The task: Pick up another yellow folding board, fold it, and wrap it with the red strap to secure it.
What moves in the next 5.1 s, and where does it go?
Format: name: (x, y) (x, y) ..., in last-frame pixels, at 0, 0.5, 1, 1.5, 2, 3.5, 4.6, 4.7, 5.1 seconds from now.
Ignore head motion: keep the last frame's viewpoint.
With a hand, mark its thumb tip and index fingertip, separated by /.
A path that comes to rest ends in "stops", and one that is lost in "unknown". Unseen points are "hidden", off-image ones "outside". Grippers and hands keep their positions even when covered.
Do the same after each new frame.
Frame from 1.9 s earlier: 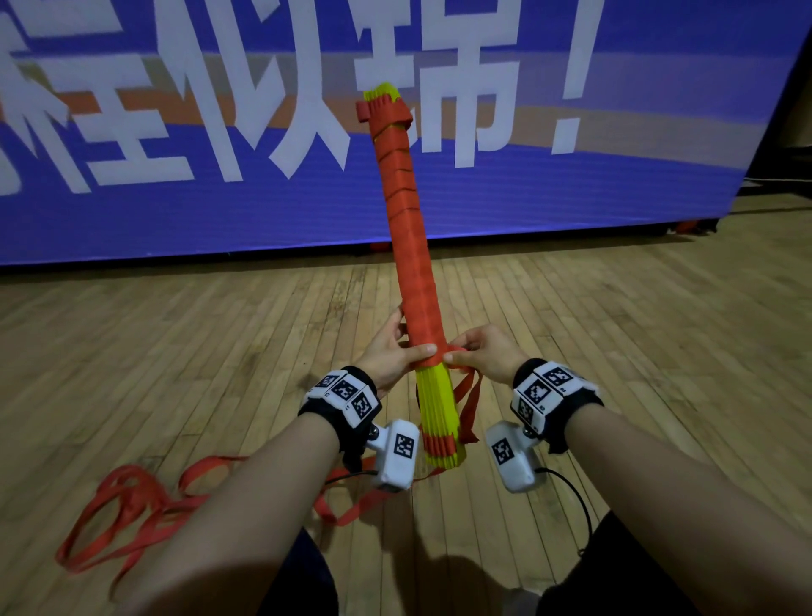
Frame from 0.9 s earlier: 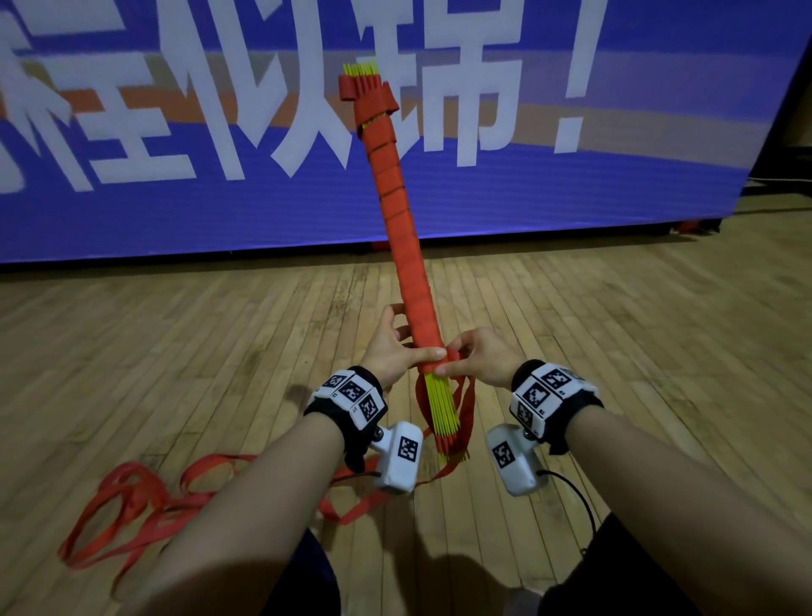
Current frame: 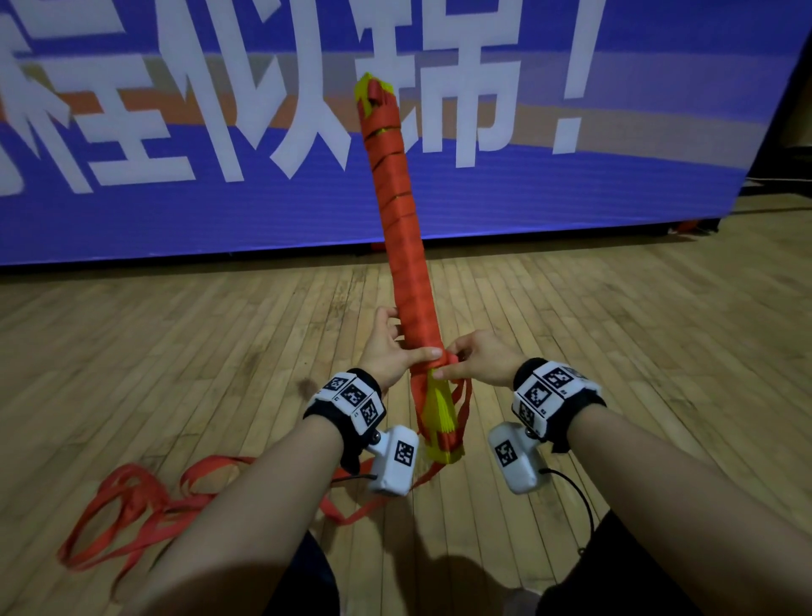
yellow folding board bundle wrapped in red: (409, 267) (428, 272) (391, 258) (385, 261) (393, 263) (401, 254) (403, 258) (398, 257) (405, 255)
long red strap: (464, 404) (462, 413) (465, 400) (467, 397) (434, 453) (438, 455) (465, 391) (468, 387) (434, 465)
left hand: (441, 352)/(406, 315) (431, 348)/(423, 320) (427, 352)/(404, 313) (432, 348)/(399, 309) (433, 356)/(411, 316) (434, 355)/(415, 306) (434, 351)/(406, 307) stops
right hand: (431, 373)/(442, 369) (426, 373)/(433, 366) (434, 375)/(441, 364) (444, 362)/(443, 367) (427, 374)/(447, 370) (436, 373)/(451, 372) (448, 355)/(443, 365) (448, 356)/(443, 363) (427, 379)/(442, 359)

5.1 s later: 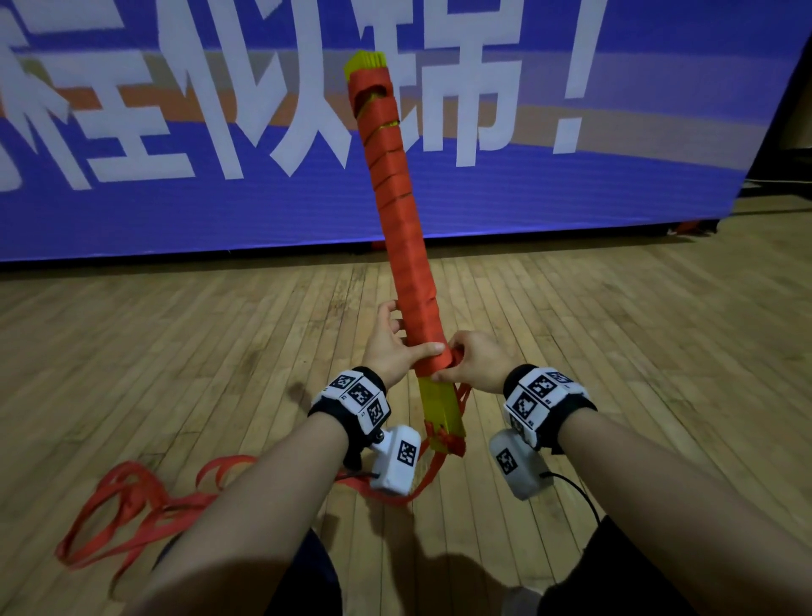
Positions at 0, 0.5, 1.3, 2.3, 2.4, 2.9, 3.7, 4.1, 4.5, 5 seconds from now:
left hand: (445, 346)/(409, 305) (434, 350)/(414, 314) (441, 342)/(408, 309) (437, 355)/(419, 305) (438, 353)/(417, 306) (446, 346)/(414, 305) (445, 355)/(423, 314) (444, 341)/(419, 308) (437, 343)/(418, 317) (440, 338)/(410, 312)
right hand: (429, 378)/(443, 358) (442, 370)/(452, 359) (429, 368)/(446, 363) (436, 377)/(455, 370) (437, 373)/(456, 369) (435, 375)/(453, 363) (443, 379)/(454, 373) (429, 378)/(444, 369) (433, 373)/(452, 370) (429, 380)/(448, 378)

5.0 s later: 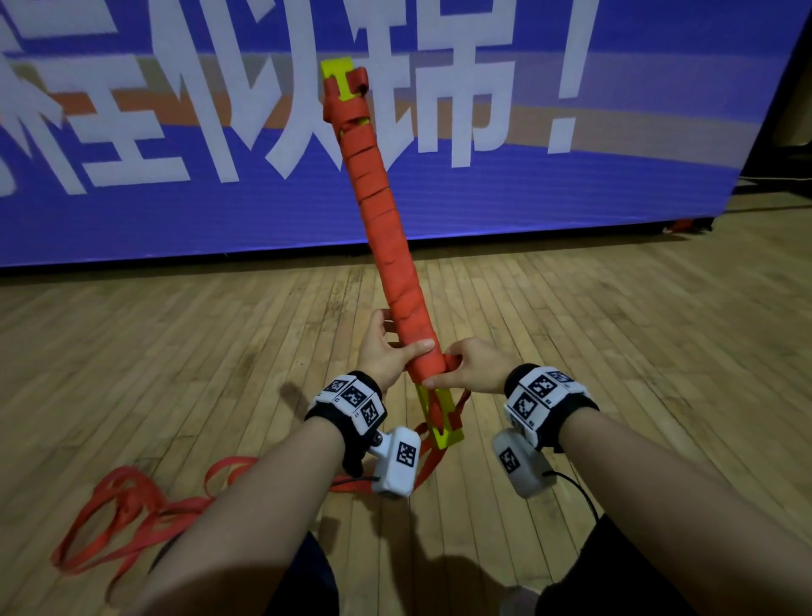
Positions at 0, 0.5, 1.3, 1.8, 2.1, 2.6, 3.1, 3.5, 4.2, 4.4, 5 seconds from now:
yellow folding board bundle wrapped in red: (393, 257) (392, 256) (397, 263) (389, 261) (391, 249) (398, 235) (389, 249) (397, 257) (402, 259) (407, 258) (390, 260)
long red strap: (430, 460) (431, 450) (428, 453) (432, 443) (431, 447) (432, 447) (431, 449) (428, 464) (427, 461) (425, 465) (426, 454)
left hand: (433, 339)/(403, 313) (427, 352)/(411, 318) (432, 341)/(404, 316) (429, 344)/(417, 314) (433, 347)/(414, 308) (434, 340)/(407, 308) (435, 347)/(404, 310) (434, 353)/(415, 320) (427, 356)/(407, 320) (428, 358)/(406, 320) (430, 346)/(403, 312)
right hand: (422, 381)/(442, 379) (432, 371)/(453, 371) (430, 386)/(441, 372) (431, 384)/(444, 370) (430, 388)/(440, 370) (431, 383)/(449, 379) (430, 376)/(447, 373) (428, 386)/(444, 382) (438, 376)/(457, 382) (435, 381)/(454, 385) (423, 383)/(435, 371)

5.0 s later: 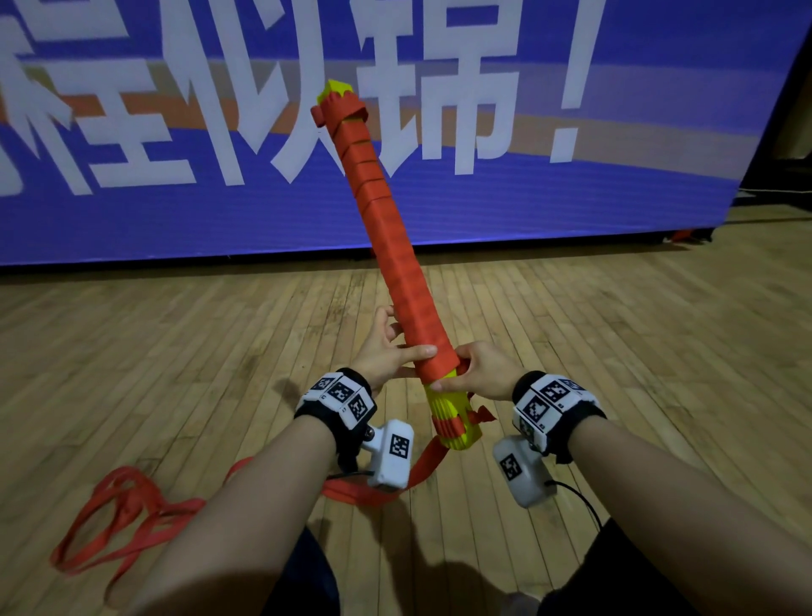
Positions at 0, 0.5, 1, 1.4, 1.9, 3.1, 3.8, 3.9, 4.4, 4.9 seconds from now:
yellow folding board bundle wrapped in red: (397, 264) (385, 256) (391, 251) (396, 250) (412, 245) (397, 234) (408, 243) (409, 244) (397, 253) (375, 258)
right hand: (429, 386)/(440, 375) (433, 380)/(442, 354) (430, 379)/(446, 359) (436, 377)/(446, 357) (439, 378)/(443, 361) (435, 378)/(436, 371) (439, 379)/(439, 372) (439, 380)/(440, 373) (449, 381)/(451, 377) (448, 366)/(452, 374)

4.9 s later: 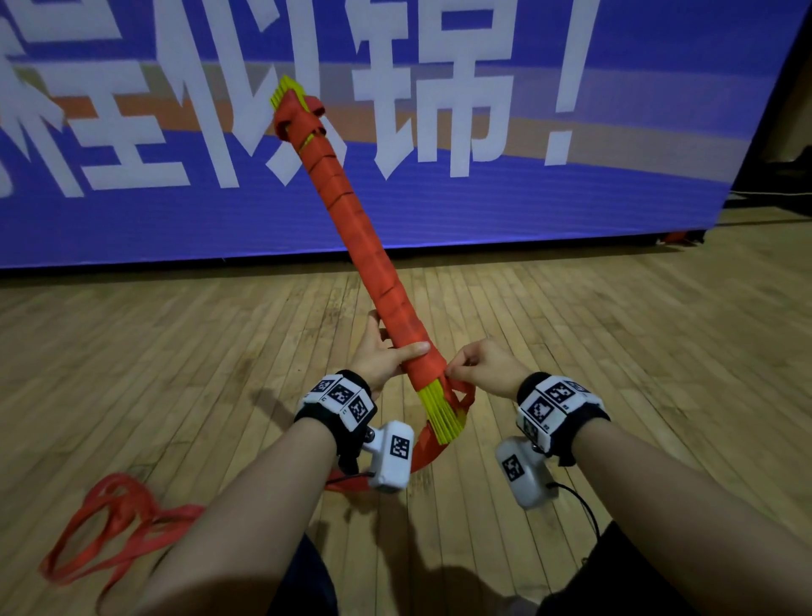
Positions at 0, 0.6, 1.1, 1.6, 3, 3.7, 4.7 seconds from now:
yellow folding board bundle wrapped in red: (372, 262) (373, 258) (379, 252) (385, 262) (387, 248) (378, 263) (389, 241)
long red strap: (428, 447) (441, 462) (449, 456) (447, 455) (447, 458) (451, 452) (449, 452)
right hand: (446, 370)/(449, 378) (429, 391)/(449, 376) (438, 384)/(455, 379) (432, 387)/(452, 380) (452, 379)/(456, 379) (431, 393)/(450, 383) (440, 392)/(449, 389)

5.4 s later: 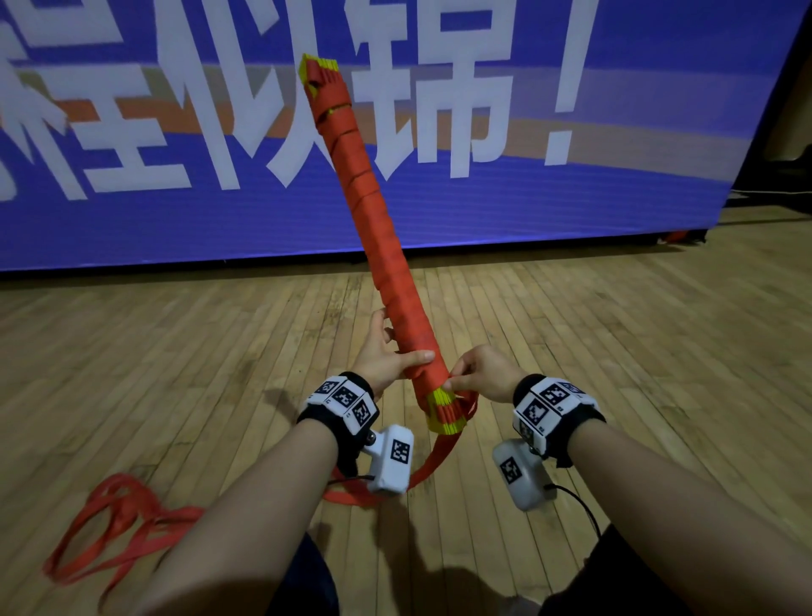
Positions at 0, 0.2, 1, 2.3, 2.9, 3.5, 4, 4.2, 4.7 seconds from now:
yellow folding board bundle wrapped in red: (383, 248) (378, 246) (391, 249) (380, 242) (379, 252) (365, 260) (387, 250) (386, 240) (391, 247)

